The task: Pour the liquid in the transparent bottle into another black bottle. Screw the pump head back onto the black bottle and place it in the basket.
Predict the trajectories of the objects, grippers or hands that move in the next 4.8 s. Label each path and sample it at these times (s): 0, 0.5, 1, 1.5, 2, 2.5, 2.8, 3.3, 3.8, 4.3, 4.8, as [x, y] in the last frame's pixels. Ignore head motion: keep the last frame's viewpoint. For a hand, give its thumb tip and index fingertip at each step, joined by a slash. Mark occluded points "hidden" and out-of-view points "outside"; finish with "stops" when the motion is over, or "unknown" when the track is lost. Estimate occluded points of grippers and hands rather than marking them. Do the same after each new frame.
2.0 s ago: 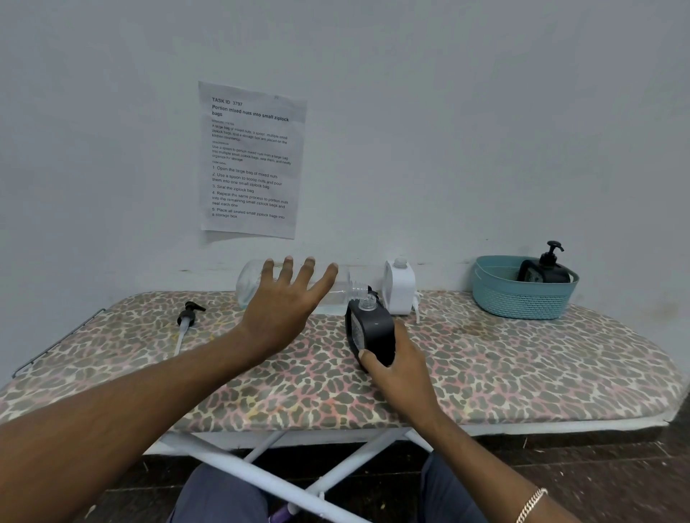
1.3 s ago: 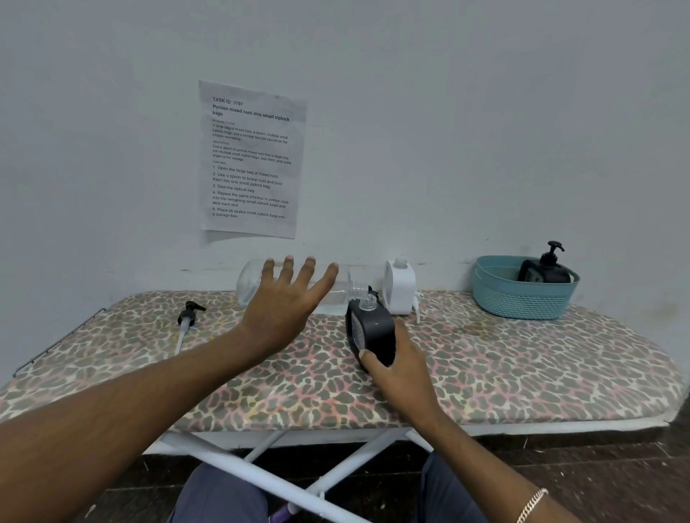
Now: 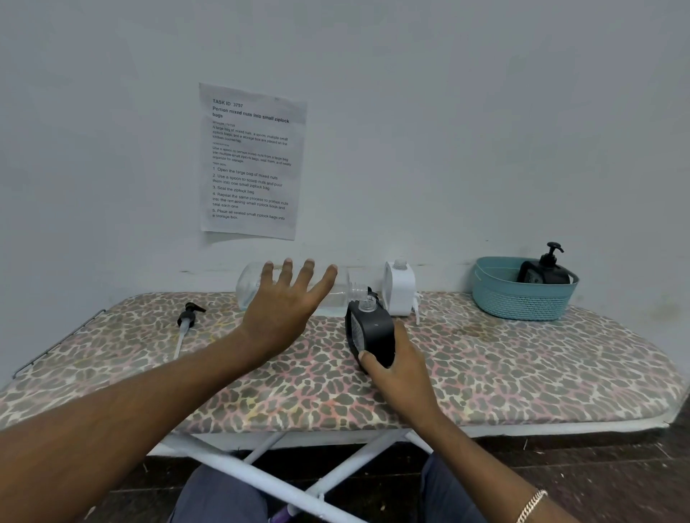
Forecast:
transparent plastic bottle: [302, 289] [301, 294] [275, 278] [259, 306] [263, 315] stops
black square dispenser bottle: [371, 333] [370, 333] [370, 333] [370, 333] [370, 334] [369, 333] [367, 335] [348, 336] [342, 336] [337, 342] [336, 338]
left hand: [284, 316]/[322, 271] [288, 321]/[319, 273] [293, 287]/[268, 254] [277, 298]/[248, 277] [283, 311]/[251, 288] [292, 296]/[249, 269] [343, 326]/[321, 299] [373, 346]/[347, 317] [351, 349]/[334, 328] [341, 352]/[325, 335] [341, 351]/[325, 340]
right hand: [364, 352]/[372, 321] [363, 352]/[373, 320] [364, 353]/[374, 321] [364, 353]/[374, 322] [365, 354]/[373, 328] [359, 357]/[371, 328] [351, 358]/[371, 327] [365, 364]/[364, 331] [374, 368]/[364, 339] [359, 267]/[361, 269] [360, 282]/[359, 289]

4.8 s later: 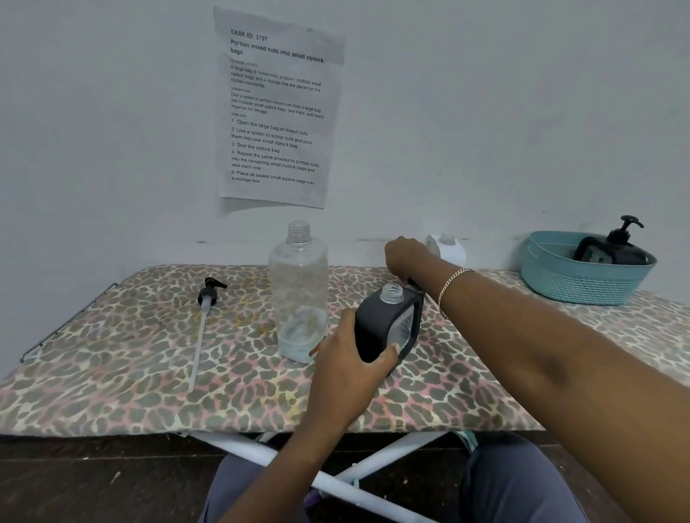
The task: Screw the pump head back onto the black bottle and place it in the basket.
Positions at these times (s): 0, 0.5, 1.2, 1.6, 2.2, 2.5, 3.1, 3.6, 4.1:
black pump head: [407, 265] [396, 257] [403, 192] [396, 245] [399, 287] [406, 284] stops
left hand: [394, 342]/[375, 328] [396, 342]/[376, 326] [393, 344]/[376, 319] [393, 343]/[377, 321] [392, 347]/[382, 321] [394, 348]/[384, 318] [394, 347]/[385, 317] [394, 346]/[382, 313] [395, 348]/[382, 312]
right hand: [398, 257]/[395, 265] [390, 259]/[395, 251] [398, 194]/[397, 189] [389, 247]/[387, 239] [401, 293]/[393, 279] [391, 299]/[404, 286] [392, 305]/[391, 283] [401, 304]/[388, 276] [374, 296]/[390, 276]

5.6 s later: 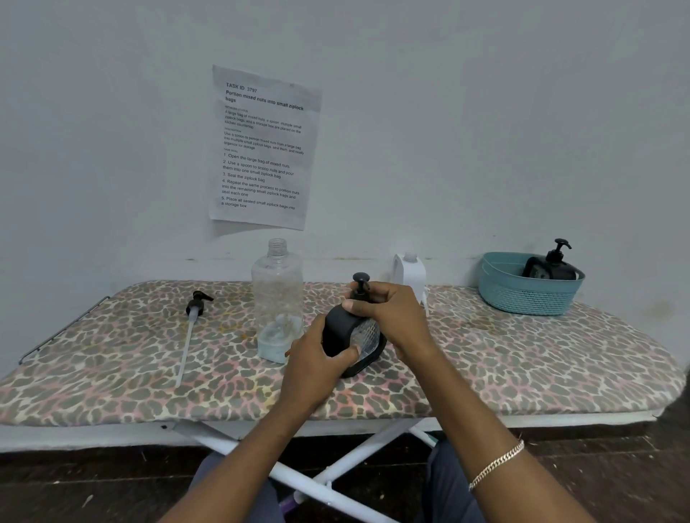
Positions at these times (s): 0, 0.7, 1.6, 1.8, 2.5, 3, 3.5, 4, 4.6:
black square dispenser bottle: [355, 338] [344, 335] [353, 338] [350, 339] [359, 338] [372, 336] [433, 283] [510, 199] [529, 227]
black pump head: [361, 288] [362, 291] [362, 289] [362, 289] [362, 293] [378, 293] [439, 242] [521, 154] [540, 193]
left hand: [358, 346]/[348, 317] [342, 339]/[342, 339] [358, 346]/[346, 329] [360, 344]/[347, 329] [360, 348]/[349, 315] [368, 342]/[354, 310] [421, 285]/[412, 261] [492, 200]/[487, 182] [514, 230]/[498, 228]
right hand: [345, 305]/[349, 294] [351, 294]/[355, 291] [348, 303]/[352, 290] [350, 298]/[358, 283] [358, 325]/[356, 293] [388, 329]/[380, 304] [448, 277]/[441, 259] [525, 186]/[530, 178] [534, 217]/[562, 221]

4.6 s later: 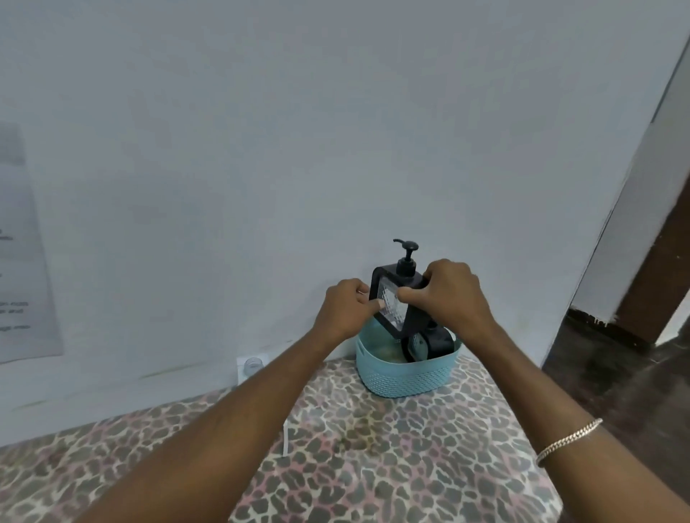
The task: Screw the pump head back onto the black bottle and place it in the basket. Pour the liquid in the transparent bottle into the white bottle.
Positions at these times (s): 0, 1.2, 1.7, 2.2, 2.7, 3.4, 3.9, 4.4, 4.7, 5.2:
black square dispenser bottle: [400, 301] [402, 342] stops
black pump head: [406, 258] [410, 317] stops
white square dispenser bottle: [253, 372] [253, 372] [253, 372] [253, 372] [253, 372] [253, 372] [253, 372] [257, 392] [258, 390] [240, 452]
left hand: [385, 303]/[367, 295] [385, 353]/[391, 348] [387, 352]/[389, 346] [387, 348]/[382, 321] [331, 384]/[323, 336] outside/[23, 466] outside outside outside outside
right hand: [403, 294]/[434, 299] [401, 344]/[422, 340] [398, 341]/[417, 349] [403, 348]/[420, 334] [356, 379]/[379, 344] [208, 453]/[242, 396] [213, 442]/[263, 386] [227, 424]/[283, 379] [229, 414]/[269, 389] [205, 501]/[255, 438]

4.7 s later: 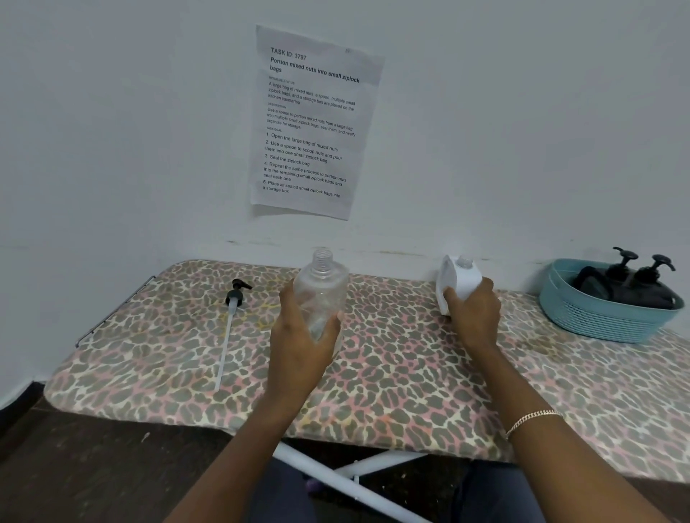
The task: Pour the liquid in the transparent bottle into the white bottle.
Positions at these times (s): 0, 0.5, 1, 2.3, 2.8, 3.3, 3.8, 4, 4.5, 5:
transparent plastic bottle: [320, 304] [345, 306] [368, 318] [368, 302] [370, 299] [370, 294] [371, 290] [371, 288] [372, 285] [372, 282]
white square dispenser bottle: [458, 285] [448, 315] [445, 343] stops
left hand: [341, 312]/[306, 278] [359, 322]/[332, 279] [383, 344]/[372, 291] [375, 335]/[398, 285] [373, 330]/[403, 282] [364, 324]/[409, 282] [362, 320]/[410, 283] [359, 317]/[410, 281] [359, 313]/[413, 280] [356, 312]/[413, 279]
right hand: [447, 287]/[475, 283] [438, 324]/[469, 305] [442, 372]/[465, 336] [442, 379]/[468, 333] stops

